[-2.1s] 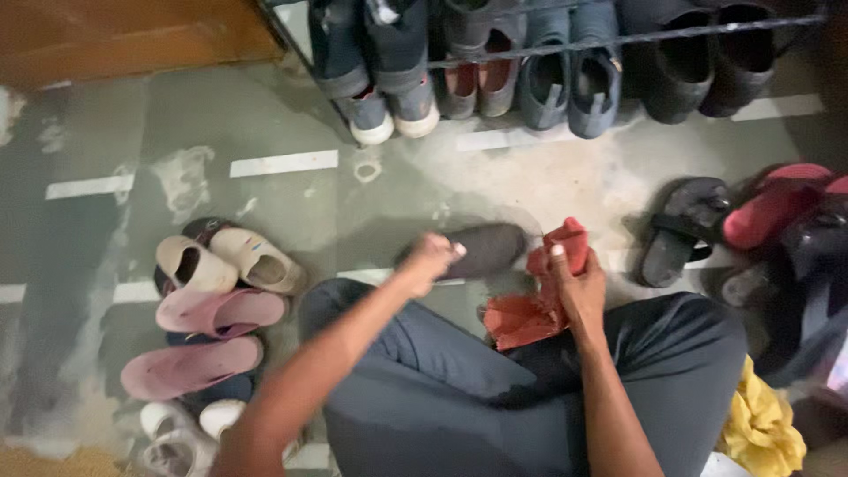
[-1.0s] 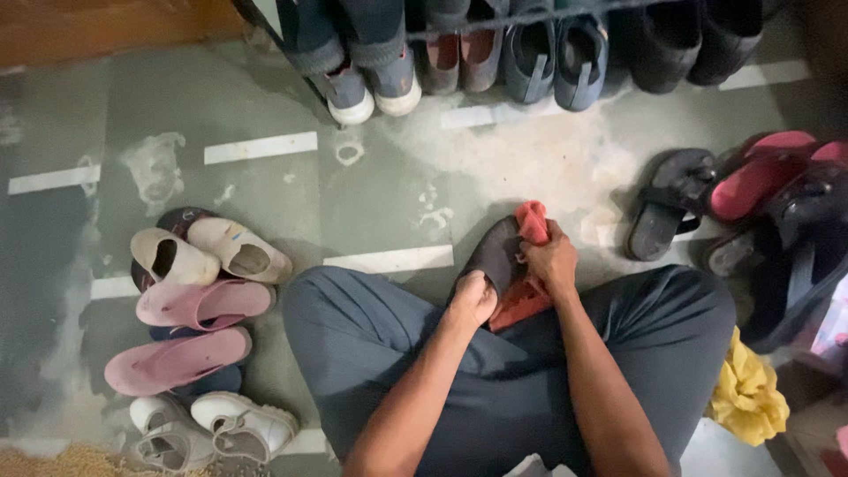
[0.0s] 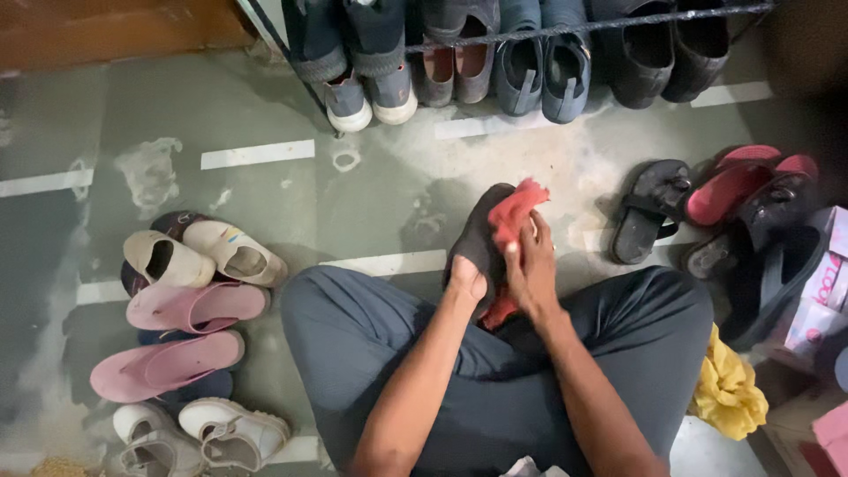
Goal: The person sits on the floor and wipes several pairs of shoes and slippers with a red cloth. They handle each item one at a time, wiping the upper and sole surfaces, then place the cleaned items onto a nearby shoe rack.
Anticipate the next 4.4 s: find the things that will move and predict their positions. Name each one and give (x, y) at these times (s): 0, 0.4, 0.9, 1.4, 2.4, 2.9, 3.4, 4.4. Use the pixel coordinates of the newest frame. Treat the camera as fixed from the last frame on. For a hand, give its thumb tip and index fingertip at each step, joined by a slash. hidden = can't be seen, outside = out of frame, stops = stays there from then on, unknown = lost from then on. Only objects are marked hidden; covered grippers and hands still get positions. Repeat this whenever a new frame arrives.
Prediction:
red cloth: (514, 223) (518, 197) (480, 234) (460, 238) (473, 249) (490, 284) (469, 214) (466, 261)
dark quilted slip-on shoe: (480, 245) (483, 270) (468, 234) (474, 229) (472, 273) (457, 239) (450, 261) (439, 257)
left hand: (480, 219)/(500, 201) (487, 231)/(516, 209) (461, 225)/(494, 207) (472, 241)/(504, 235) (495, 248)/(517, 252) (444, 233)/(468, 213) (451, 232)/(481, 206) (441, 224)/(472, 204)
right hand: (508, 244)/(520, 217) (511, 224)/(527, 186) (483, 266)/(485, 235) (461, 272)/(466, 234) (460, 287)/(455, 267) (475, 306)/(499, 258) (450, 252)/(453, 216) (445, 211)/(448, 177)

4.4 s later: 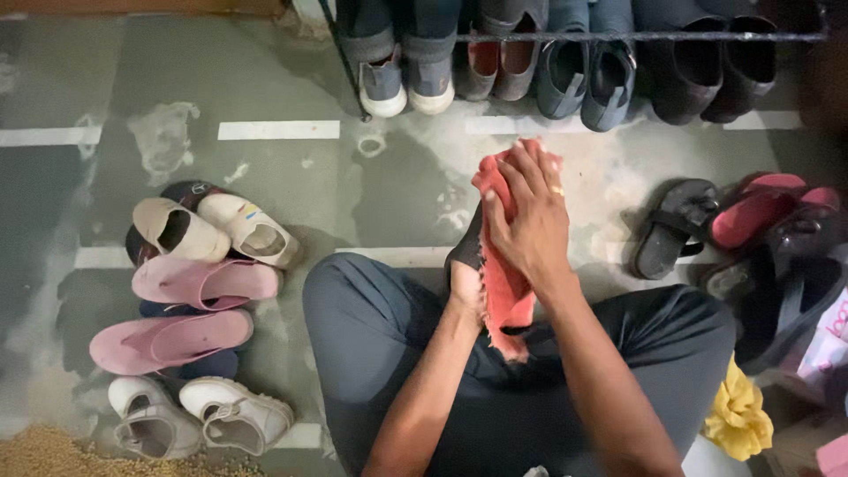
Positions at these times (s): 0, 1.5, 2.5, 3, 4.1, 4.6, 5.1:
red cloth: (506, 252) (483, 249) (525, 239) (515, 267) (498, 245) (505, 237) (514, 254)
dark quilted slip-on shoe: (474, 245) (509, 217) (486, 288) (482, 288) (495, 217) (468, 264) (468, 271)
left hand: (481, 212)/(514, 194) (467, 226)/(501, 211) (473, 252)/(514, 237) (483, 236)/(529, 221) (460, 238)/(479, 216) (476, 228)/(501, 208) (484, 244)/(513, 225)
right hand: (491, 199)/(498, 164) (472, 267)/(472, 228) (500, 257)/(499, 231) (508, 241)/(507, 199) (477, 288)/(475, 243) (483, 246)/(486, 209) (472, 200)/(484, 178)

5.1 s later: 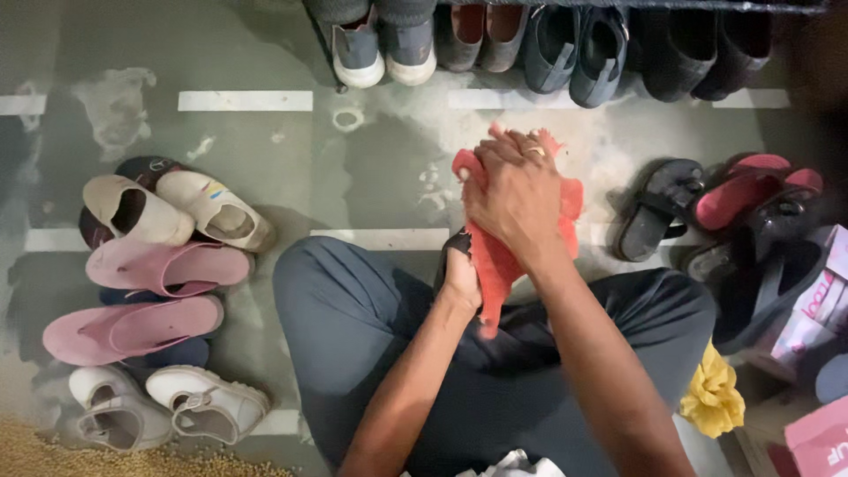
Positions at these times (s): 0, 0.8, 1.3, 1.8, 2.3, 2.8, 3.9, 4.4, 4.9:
red cloth: (506, 232) (474, 217) (417, 270) (616, 254) (519, 273) (548, 237) (532, 221) (495, 222) (554, 253)
dark quilted slip-on shoe: (457, 249) (456, 185) (465, 224) (512, 248) (499, 257) (487, 265) (499, 244) (492, 246) (492, 247)
left hand: (474, 220)/(505, 201) (437, 208)/(467, 181) (424, 219)/(450, 192) (505, 241)/(525, 234) (490, 259)/(518, 254) (532, 272)/(527, 257) (540, 254)/(538, 242) (543, 246)/(546, 232) (519, 244)/(521, 252)
right hand: (464, 173)/(477, 150) (461, 240)/(472, 198) (484, 246)/(451, 226) (662, 267)/(648, 237) (420, 316)/(402, 260) (527, 264)/(515, 226) (522, 232)/(515, 211) (493, 234)/(476, 202) (549, 229)/(559, 235)

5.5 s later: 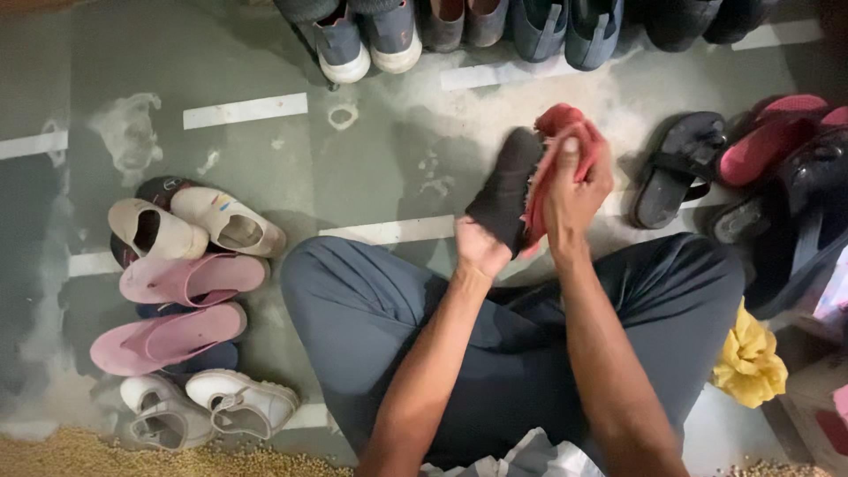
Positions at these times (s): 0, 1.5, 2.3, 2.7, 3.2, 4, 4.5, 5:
red cloth: (553, 162) (558, 225) (561, 220) (563, 213) (551, 220) (532, 225) (523, 226) (527, 234)
dark quilted slip-on shoe: (506, 192) (442, 152) outside outside outside stops
cream slip-on shoe with colored stripes: (158, 231) (158, 231) (158, 231) (158, 231) (158, 231) (131, 222) (159, 223) (303, 89)
cream slip-on shoe with colored stripes: (228, 221) (228, 221) (228, 221) (228, 221) (228, 221) (228, 221) (226, 213) (380, 140)
left hand: (485, 200)/(509, 181) (431, 219)/(406, 173) (531, 42)/(505, 45) outside outside (217, 251)/(172, 218) (261, 239)/(248, 231) (373, 154)/(365, 151)
right hand: (569, 148)/(575, 137) (580, 187)/(570, 201) (567, 180)/(575, 187) (562, 180)/(571, 189) (554, 193)/(563, 189) (522, 203)/(540, 203) (514, 201)/(533, 208) (526, 196)/(542, 197)

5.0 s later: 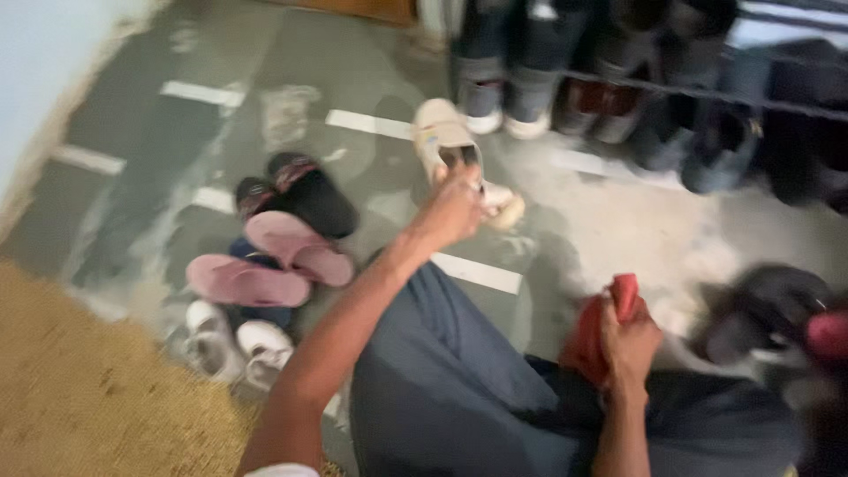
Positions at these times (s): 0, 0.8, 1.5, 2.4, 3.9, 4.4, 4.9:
red cloth: (596, 331) (605, 324) (604, 322) (670, 328) (558, 319) (572, 294) (565, 310)
cream slip-on shoe with colored stripes: (447, 143) (543, 237) (543, 244) (598, 301) (590, 283) (639, 307) (585, 270)
cream slip-on shoe with colored stripes: (493, 201) (533, 265) stops
left hand: (482, 210)/(476, 206) (551, 249)/(553, 245) (540, 227)/(554, 218) (574, 287)/(608, 288) (576, 320)/(584, 288) (564, 288)/(597, 279) (555, 300)/(582, 281)
right hand: (608, 295)/(622, 302) (616, 289)/(628, 301) (610, 285)/(621, 298) (673, 327)/(674, 316) (498, 352)/(495, 318) (522, 331)/(524, 295) (528, 334)/(569, 303)

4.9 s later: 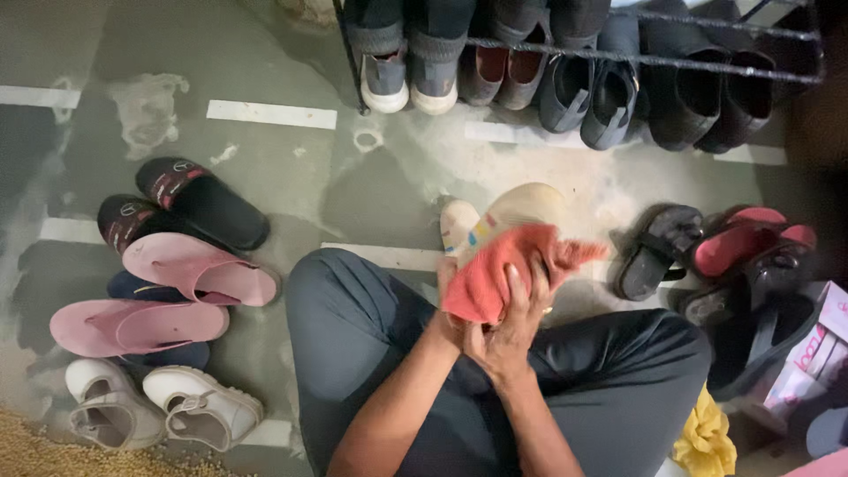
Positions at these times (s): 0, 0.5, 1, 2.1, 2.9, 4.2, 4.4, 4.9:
red cloth: (506, 270) (539, 255) (575, 225) (463, 275) (554, 209) (450, 273) (512, 226) (486, 246)
cream slip-on shoe with colored stripes: (510, 228) (499, 239) (510, 243) (529, 237) (493, 247) (506, 237) (472, 274) (471, 273)
left hand: (490, 262)/(509, 238) (465, 243)/(500, 224) (477, 247)/(512, 226) (468, 252)/(476, 238) (500, 264)/(524, 245) (451, 244)/(503, 228) (459, 242)/(505, 224) (455, 253)/(490, 241)
right hand: (475, 303)/(510, 263) (529, 250)/(573, 217) (574, 200)/(613, 184) (459, 306)/(449, 269) (539, 213)/(566, 172) (452, 313)/(439, 276) (486, 264)/(482, 227) (480, 245)/(486, 227)

